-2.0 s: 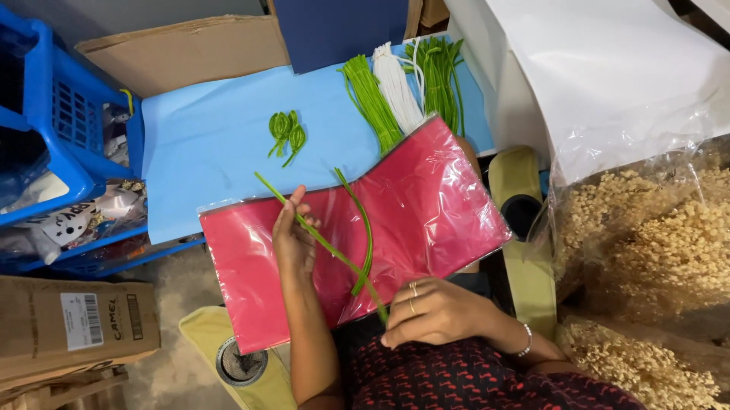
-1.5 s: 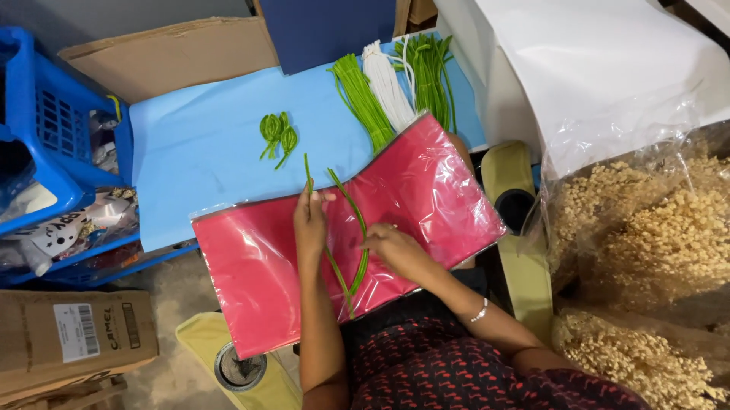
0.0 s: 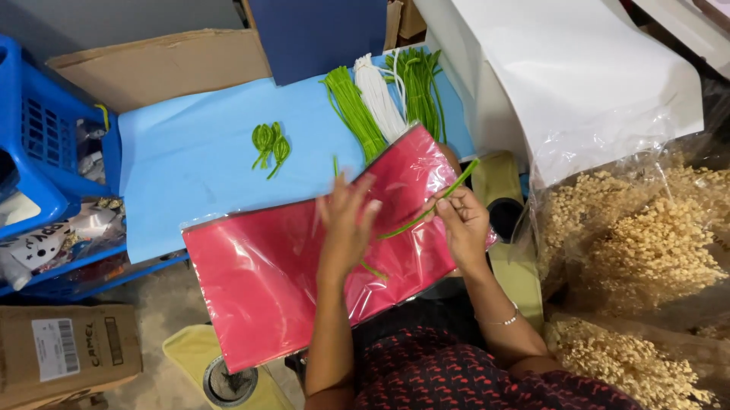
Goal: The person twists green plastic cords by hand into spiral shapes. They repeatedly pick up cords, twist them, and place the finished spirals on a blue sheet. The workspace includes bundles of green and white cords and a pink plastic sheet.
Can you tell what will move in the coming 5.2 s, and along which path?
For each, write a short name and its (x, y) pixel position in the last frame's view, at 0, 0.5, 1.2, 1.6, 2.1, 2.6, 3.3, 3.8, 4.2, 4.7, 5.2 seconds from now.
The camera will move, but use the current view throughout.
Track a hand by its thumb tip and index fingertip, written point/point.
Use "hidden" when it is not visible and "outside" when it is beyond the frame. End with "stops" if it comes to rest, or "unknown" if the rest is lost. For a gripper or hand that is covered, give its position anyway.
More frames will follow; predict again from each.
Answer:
green cord: (336, 173) (337, 204) stops
green cord: (433, 207) (430, 221) (431, 206) (446, 197) (357, 236) (347, 235) (408, 240) (409, 255) (410, 258) (416, 257) (407, 251)
left hand: (374, 203)/(371, 177) (384, 249)/(391, 244) (386, 241)/(394, 240) (346, 228)/(345, 223) (244, 211)/(252, 206) (237, 197)/(242, 200) (396, 216)/(393, 205) (410, 231)/(406, 215) (414, 233)/(414, 219) (411, 235)/(411, 225) (387, 218)/(394, 215)
right hand: (439, 199)/(436, 191) (484, 188)/(475, 185) (425, 208)/(416, 203) (490, 181)/(468, 179) (428, 265)/(418, 263) (435, 266)/(420, 271) (404, 238)/(408, 237) (406, 236)/(411, 227) (406, 235)/(411, 229) (405, 240)/(412, 224) (396, 237)/(399, 229)

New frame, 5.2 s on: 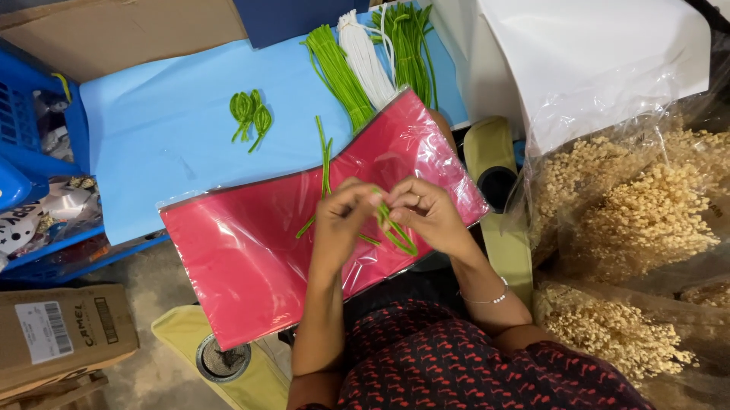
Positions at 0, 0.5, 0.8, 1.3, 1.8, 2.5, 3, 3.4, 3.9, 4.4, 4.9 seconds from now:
green cord: (396, 230) (348, 180) (334, 189) (330, 195) (330, 224) (334, 207) (331, 206) (331, 206) (331, 207) (333, 207) (346, 205)
left hand: (375, 196)/(383, 192) (307, 157)/(318, 159) (293, 159)/(303, 158) (298, 173)/(308, 175) (281, 206)/(287, 210) (297, 187)/(307, 190) (293, 185)/(302, 186) (292, 186)/(301, 186) (293, 186)/(303, 188) (296, 186)/(306, 188) (323, 185)/(331, 185)
right hand: (385, 215)/(388, 206) (387, 199)/(388, 180) (369, 219)/(366, 212) (360, 222)/(360, 218) (363, 239)/(366, 231) (368, 230)/(365, 215) stops

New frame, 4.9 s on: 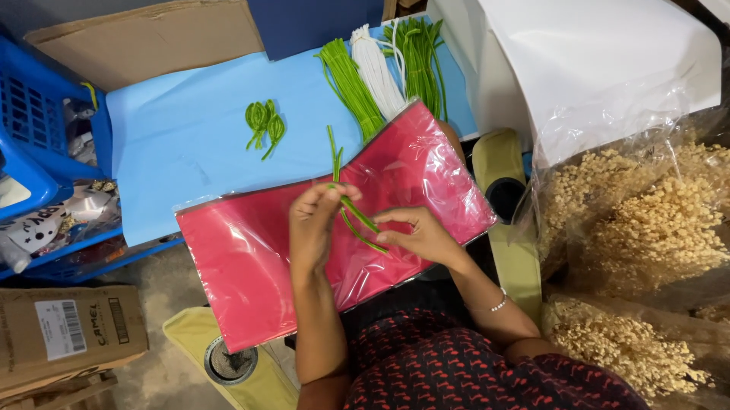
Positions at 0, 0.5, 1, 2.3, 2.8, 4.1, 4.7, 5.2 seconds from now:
green cord: (355, 211) (388, 204) (390, 203) (348, 198) (375, 207) (386, 194) stops
left hand: (333, 190)/(341, 191) (382, 194)/(389, 171) (389, 194)/(394, 175) (337, 179)/(339, 168) (370, 187)/(374, 174) (383, 192)/(387, 179) (388, 200)/(394, 186) (389, 200)/(396, 187)
right hand: (376, 241)/(371, 223) (385, 216)/(385, 212) (385, 212)/(386, 208) (384, 216)/(369, 207) (384, 226)/(368, 221) (389, 212)/(392, 215) (388, 206)/(393, 209) (389, 205)/(393, 209)

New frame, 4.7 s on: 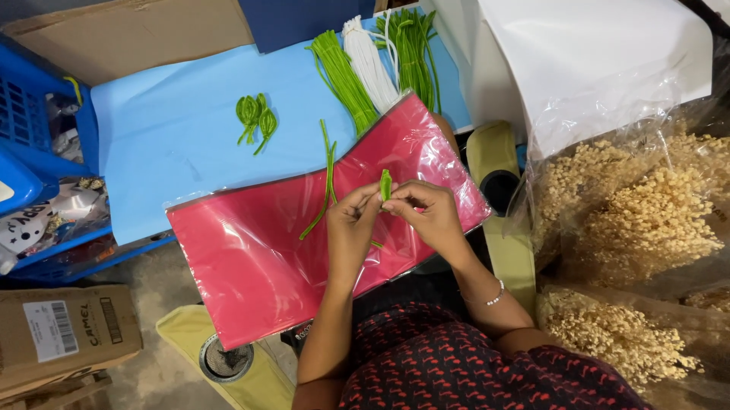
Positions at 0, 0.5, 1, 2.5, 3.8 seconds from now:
green cord: (386, 188) (387, 188) (389, 189) (410, 228) (380, 192)
left hand: (384, 195)/(389, 180) (384, 195)/(391, 182) (389, 200)/(390, 190) (420, 229)/(422, 221) (384, 187)/(396, 185)
right hand: (383, 200)/(388, 203) (385, 200)/(388, 203) (384, 201)/(389, 205) (415, 214)/(415, 207) (383, 213)/(381, 200)

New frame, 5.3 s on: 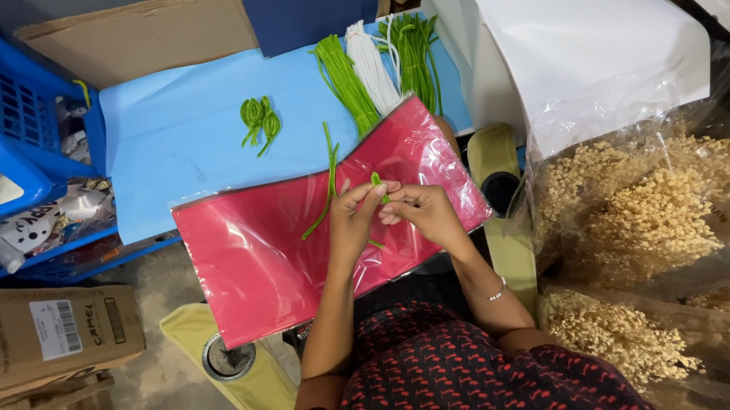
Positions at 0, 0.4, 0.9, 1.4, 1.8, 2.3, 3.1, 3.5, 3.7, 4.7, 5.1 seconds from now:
green cord: (380, 190) (378, 181) (399, 189) (401, 211) (401, 208) (295, 190) (360, 193) (308, 181) (302, 183) (368, 200) (379, 203)
green cord: (335, 194) (335, 194) (335, 194) (335, 194) (335, 194) (335, 194) (363, 186) (327, 208) (317, 198) (418, 221) (406, 211)
left hand: (384, 185)/(395, 184) (366, 176)/(378, 164) (389, 202)/(397, 201) (401, 228)/(419, 225) (404, 231)/(418, 230) (317, 203)/(320, 186) (364, 191)/(371, 190) (324, 191)/(326, 181) (314, 187)/(319, 179) (366, 183)/(375, 177) (376, 184)/(386, 180)
right hand: (384, 208)/(381, 200) (383, 196)/(382, 181) (399, 188)/(399, 183) (401, 211)/(409, 210) (399, 216)/(404, 215) (372, 207)/(365, 202) (379, 207)/(369, 189) (375, 231)/(374, 231) (376, 239)/(372, 236) (451, 281)/(436, 287) (427, 264)/(415, 265)

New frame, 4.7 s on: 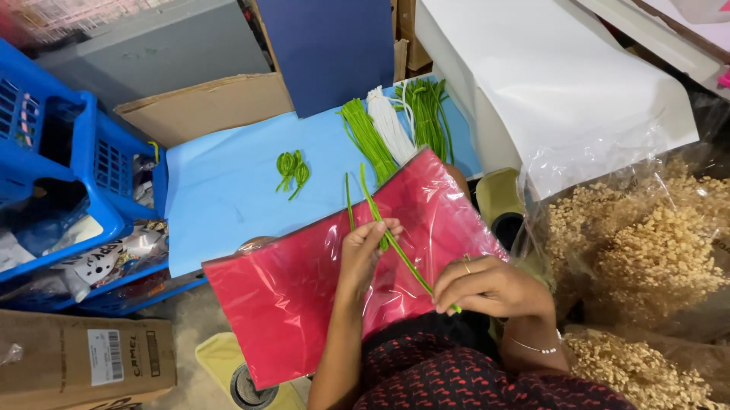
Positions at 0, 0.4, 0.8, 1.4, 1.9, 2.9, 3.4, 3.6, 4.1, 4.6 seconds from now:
green cord: (382, 240) (392, 243) (393, 240) (368, 238) (376, 231) (365, 228) (365, 228) (363, 228) (362, 231) (379, 241)
green cord: (395, 244) (395, 240) (388, 230) (376, 246) (378, 239) (379, 260) (377, 256) (375, 255) (382, 256) (399, 240)
left hand: (380, 224)/(389, 219) (389, 226)/(399, 222) (389, 223)/(398, 219) (364, 220)/(372, 215) (381, 230)/(387, 225) (380, 237)/(384, 232) (381, 242)/(383, 238) (379, 241)/(382, 235) (377, 243)/(382, 238) (397, 253)/(397, 245)
right hand: (448, 307)/(435, 313) (428, 294)/(419, 294) (425, 269)/(417, 264) (399, 267)/(389, 272) (412, 266)/(408, 264) (391, 215)/(389, 210) (386, 214)/(386, 191) (383, 216)/(386, 177) (390, 214)/(385, 204) (411, 199)/(401, 197)

